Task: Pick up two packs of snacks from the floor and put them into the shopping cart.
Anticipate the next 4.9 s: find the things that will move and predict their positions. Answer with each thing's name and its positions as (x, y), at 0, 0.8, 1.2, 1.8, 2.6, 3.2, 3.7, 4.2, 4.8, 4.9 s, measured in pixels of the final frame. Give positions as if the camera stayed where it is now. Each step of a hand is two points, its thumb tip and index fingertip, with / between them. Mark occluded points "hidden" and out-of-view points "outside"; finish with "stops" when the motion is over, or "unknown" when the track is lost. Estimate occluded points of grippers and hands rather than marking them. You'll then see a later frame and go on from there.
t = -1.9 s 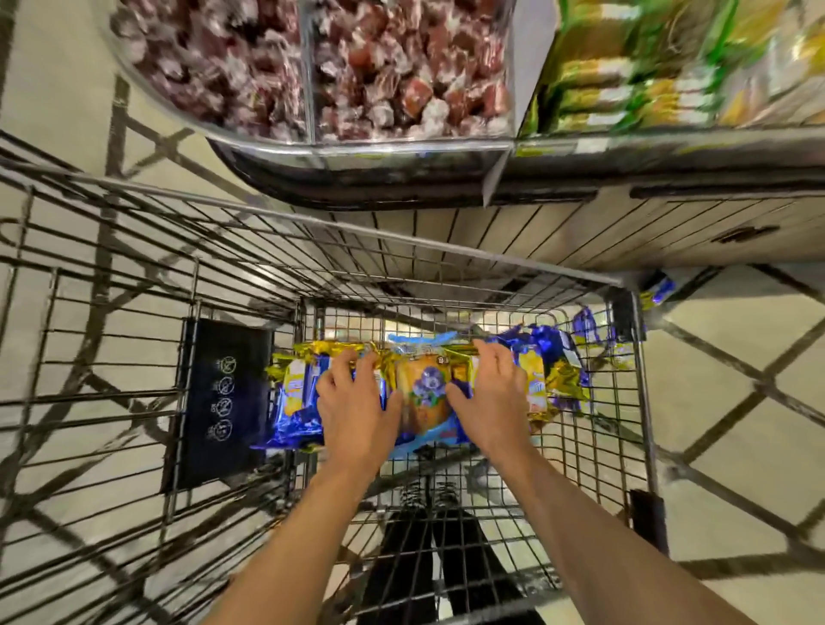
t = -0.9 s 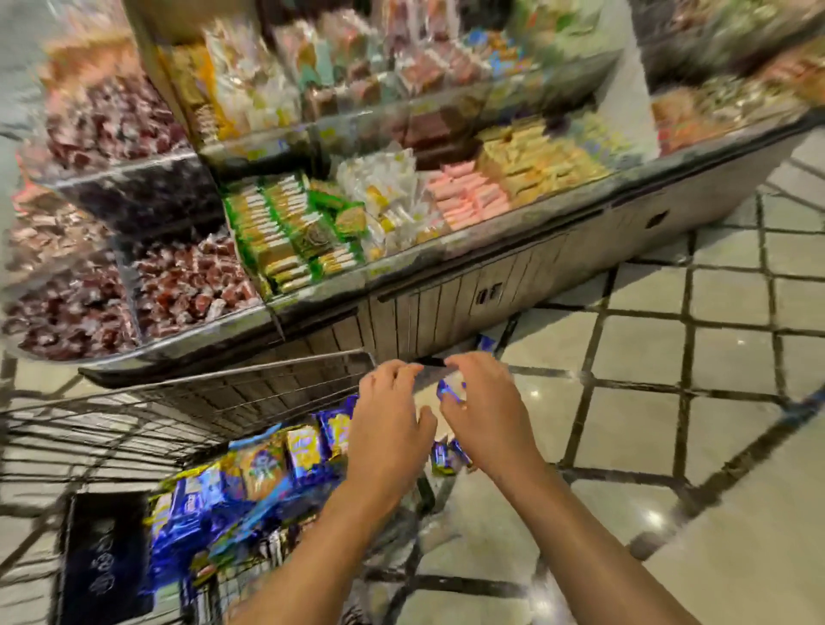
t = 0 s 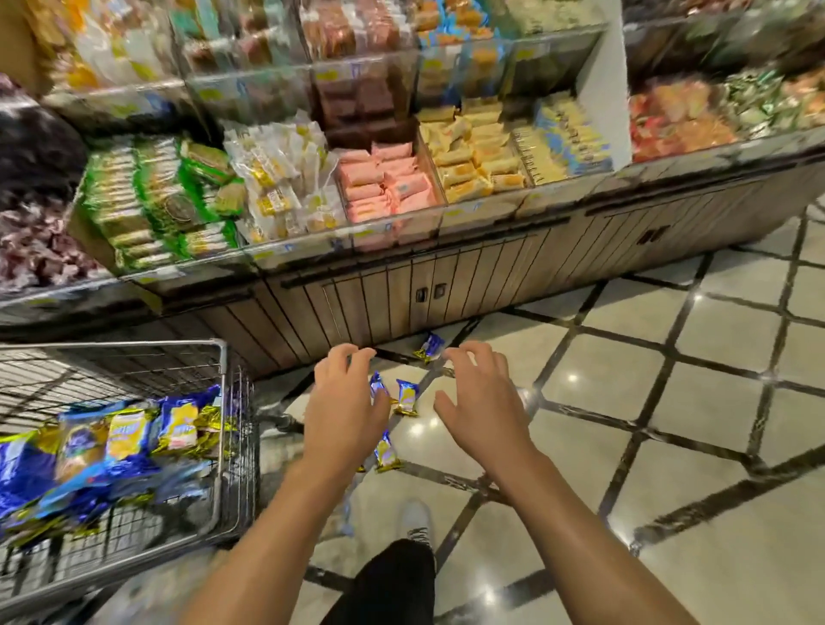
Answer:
blue and gold snack pack: (429, 348) (429, 348) (429, 348) (425, 348) (413, 340) (413, 299) (324, 481) (115, 611) outside outside
blue and gold snack pack: (406, 397) (406, 397) (406, 397) (399, 393) (395, 358) (385, 338) (292, 578) outside outside outside
left hand: (378, 390)/(369, 353) (423, 324)/(406, 305) (421, 374)/(407, 359) (420, 402)/(406, 385) (401, 361)/(398, 351) (403, 341)/(385, 322) (317, 572)/(278, 561) outside outside outside
right hand: (441, 386)/(443, 349) (450, 300)/(441, 282) (435, 347)/(427, 335) (430, 360)/(412, 348) (414, 346)/(407, 335) (411, 309)/(396, 287) (329, 505)/(293, 474) outside/(65, 609) outside outside

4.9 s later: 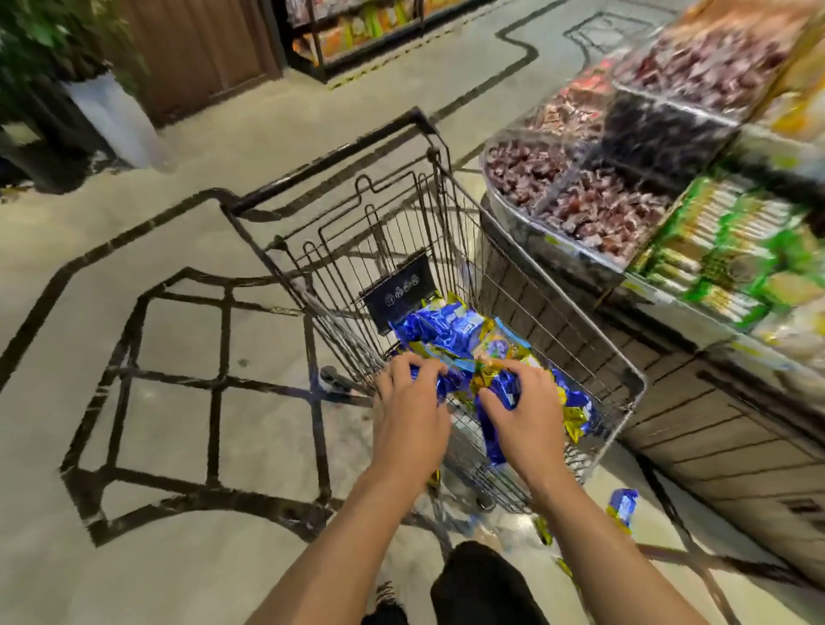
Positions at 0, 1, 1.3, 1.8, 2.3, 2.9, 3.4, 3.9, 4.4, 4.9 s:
blue and gold snack pack: (499, 390) (577, 392) (569, 397) (573, 387) stops
blue and gold snack pack: (434, 381) (528, 343) (523, 351) (522, 344) (518, 347) (512, 351) stops
left hand: (443, 401)/(444, 368) (531, 352)/(541, 332) (531, 360)/(539, 333) (529, 357)/(533, 324) (554, 336)/(572, 310) (675, 515)/(717, 490) outside outside (818, 574)/(802, 523) (642, 541)/(636, 514)
right hand: (482, 390)/(496, 364) (575, 371)/(596, 371) (565, 379)/(589, 383) (559, 376)/(585, 382) (578, 371)/(598, 367) (715, 588)/(758, 580) outside outside outside (663, 533)/(664, 516)

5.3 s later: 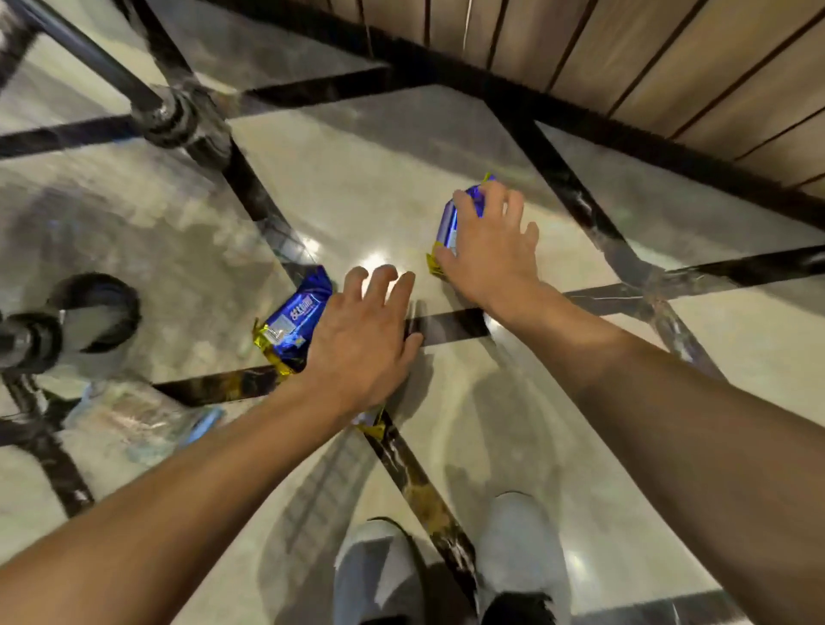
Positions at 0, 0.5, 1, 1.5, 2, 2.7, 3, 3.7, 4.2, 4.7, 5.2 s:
blue and gold snack pack: (458, 224) (465, 211) (458, 160) hidden hidden hidden hidden hidden hidden hidden hidden
blue and gold snack pack: (370, 419) (361, 330) (346, 242) hidden hidden hidden hidden hidden hidden hidden hidden
left hand: (420, 330)/(402, 271) (380, 376)/(377, 325) (364, 287)/(365, 224) unknown
right hand: (441, 247)/(463, 199) (453, 259)/(448, 219) (457, 220)/(443, 136) unknown

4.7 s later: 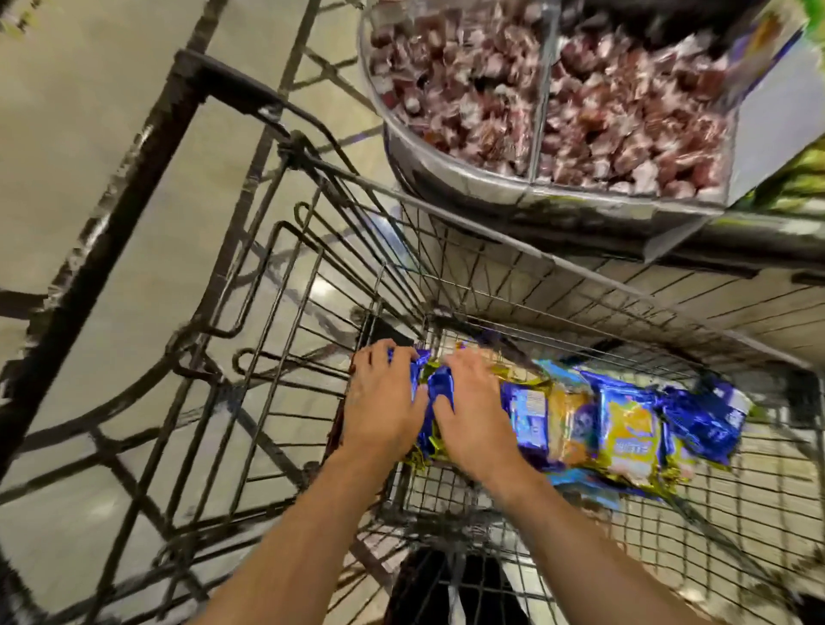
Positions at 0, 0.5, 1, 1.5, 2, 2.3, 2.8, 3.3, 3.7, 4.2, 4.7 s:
blue and gold snack pack: (442, 388) (438, 383) (476, 411) hidden hidden hidden hidden hidden hidden hidden hidden
blue and gold snack pack: (414, 374) (407, 378) (441, 374) (422, 405) stops
blue and gold snack pack: (642, 470) (642, 470) (642, 470) (642, 470) (642, 470) (642, 470) (642, 470) (642, 470) (642, 470) (642, 470) (624, 463)
left hand: (424, 383)/(410, 349) (417, 383)/(416, 362) (443, 400)/(447, 367) outside outside outside outside outside outside (658, 533)/(629, 522) (598, 506)/(572, 498)
right hand: (443, 393)/(443, 353) (429, 385)/(431, 356) (473, 422)/(457, 399) outside unknown

